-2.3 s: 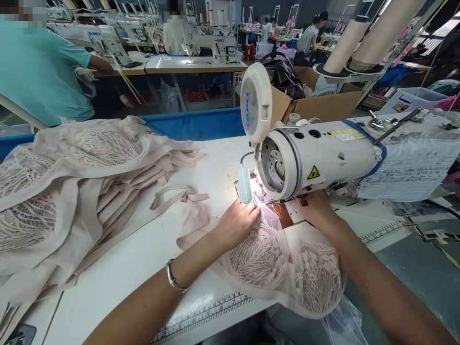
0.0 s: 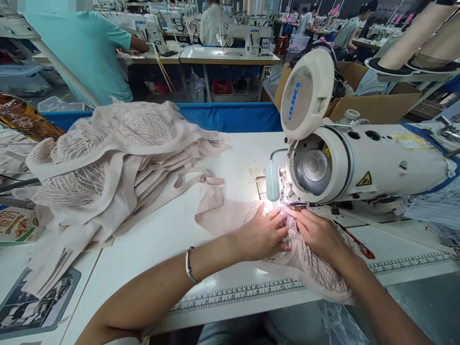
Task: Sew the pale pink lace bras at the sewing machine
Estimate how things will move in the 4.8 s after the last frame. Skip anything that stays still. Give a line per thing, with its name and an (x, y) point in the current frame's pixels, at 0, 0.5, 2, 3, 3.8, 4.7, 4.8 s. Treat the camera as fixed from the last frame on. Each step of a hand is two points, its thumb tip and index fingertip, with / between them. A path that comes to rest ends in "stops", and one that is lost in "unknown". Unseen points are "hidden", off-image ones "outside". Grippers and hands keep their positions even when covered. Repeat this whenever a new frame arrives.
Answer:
pale pink lace bra: (295, 251) (291, 246) (291, 249) (290, 240) (290, 241) (291, 231) (291, 230)
left hand: (289, 249)/(286, 232) (287, 238)/(278, 228) (277, 238)/(280, 233) (284, 231)/(276, 227) (279, 225)/(283, 228) (286, 234)/(281, 216) (286, 233)/(281, 216)

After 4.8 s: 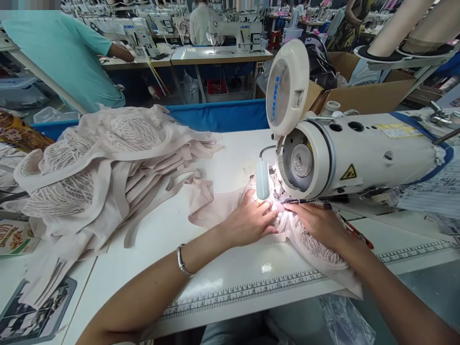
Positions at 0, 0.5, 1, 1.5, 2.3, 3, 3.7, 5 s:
pale pink lace bra: (286, 227) (285, 229) (283, 221) (282, 218) (278, 217) (282, 222) (281, 221) (262, 220)
left hand: (280, 231)/(276, 213) (282, 233)/(275, 218) (281, 233)/(273, 206) (267, 216)/(270, 217) (259, 206)/(268, 208) (289, 240)/(279, 212) (272, 228)/(277, 210) (280, 225)/(273, 235)
right hand: (300, 211)/(284, 206) (306, 220)/(286, 215) (301, 211)/(282, 207) (304, 214)/(282, 206) (294, 208)/(290, 211) (297, 211)/(281, 205) unknown

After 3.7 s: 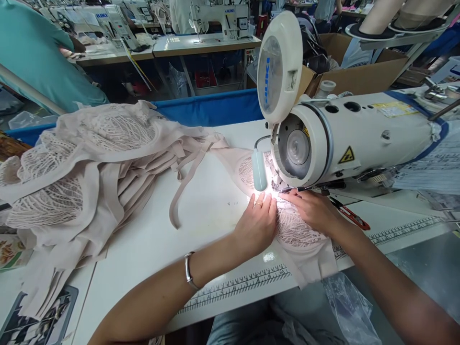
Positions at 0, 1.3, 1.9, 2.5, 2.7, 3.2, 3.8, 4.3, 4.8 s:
pale pink lace bra: (280, 211) (262, 211) (252, 202) (250, 195) (246, 190) (244, 193) (242, 192) (239, 191) (240, 188)
left hand: (272, 218)/(276, 201) (280, 215)/(273, 225) (286, 227)/(279, 217) (276, 209)/(270, 211) (266, 204)/(266, 209) (272, 210)/(270, 211) (269, 206)/(268, 209) (263, 204)/(269, 205) (272, 210)/(265, 200)

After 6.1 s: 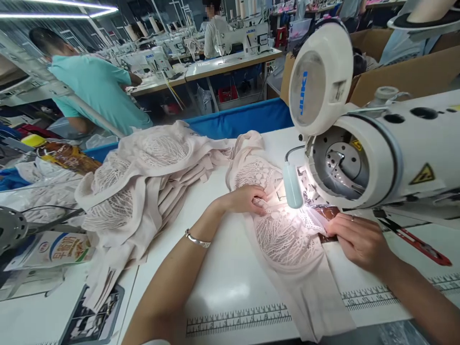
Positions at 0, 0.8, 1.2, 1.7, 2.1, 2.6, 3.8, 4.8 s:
pale pink lace bra: (277, 222) (276, 222) (277, 222) (277, 221) (278, 221) (278, 221) (283, 222) (267, 212)
left hand: (269, 216)/(260, 207) (265, 206)/(261, 208) (265, 208)/(263, 207) (267, 201)/(264, 207) (266, 203)/(267, 207) (265, 199)/(264, 206) (281, 252)/(274, 231) (316, 245)/(320, 232)
right hand: (338, 224)/(330, 236) (337, 222)/(330, 236) (337, 222)/(330, 236) (337, 222)/(330, 236) (338, 222)/(330, 236) (338, 222)/(331, 236) (342, 225)/(333, 239) (334, 219)/(315, 219)

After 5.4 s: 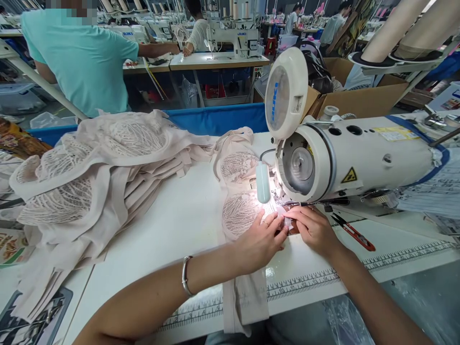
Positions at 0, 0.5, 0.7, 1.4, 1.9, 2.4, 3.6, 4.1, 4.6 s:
pale pink lace bra: (239, 206) (241, 204) (240, 203) (238, 199) (237, 198) (237, 190) (235, 201) stops
red thread snips: (355, 234) (355, 234) (355, 234) (355, 234) (355, 234) (355, 234) (337, 220) hidden hidden
left hand: (285, 245)/(287, 226) (282, 237)/(285, 223) (283, 239)/(286, 222) (268, 219)/(278, 217) (267, 220)/(279, 216) (270, 209)/(277, 212) (259, 193)/(264, 200) (259, 193)/(266, 196) (258, 194)/(261, 200)
right hand: (300, 216)/(283, 215) (285, 210)/(290, 216) (289, 209)/(292, 217) (293, 212)/(283, 209) (295, 213)/(281, 210) (295, 212)/(282, 208) (342, 220)/(333, 216) unknown

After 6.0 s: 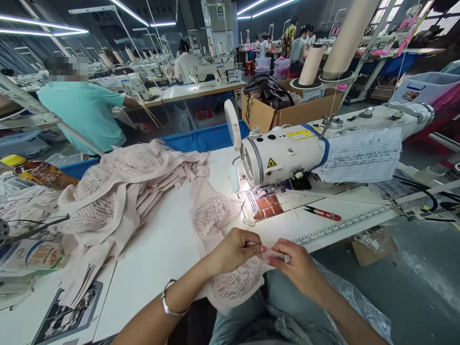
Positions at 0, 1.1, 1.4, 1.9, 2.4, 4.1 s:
pale pink lace bra: (223, 240) (255, 249) (260, 248) (263, 253) (261, 251) (236, 248)
left hand: (268, 247)/(258, 259) (303, 245)/(293, 265) (304, 246)/(293, 264) (267, 274)/(261, 277) (274, 277)/(262, 279) (262, 252)/(253, 259)
right hand: (266, 256)/(272, 258) (319, 240)/(318, 261) (329, 241)/(324, 259) (337, 238)/(330, 255) (329, 233)/(319, 246) (272, 181)/(274, 177)

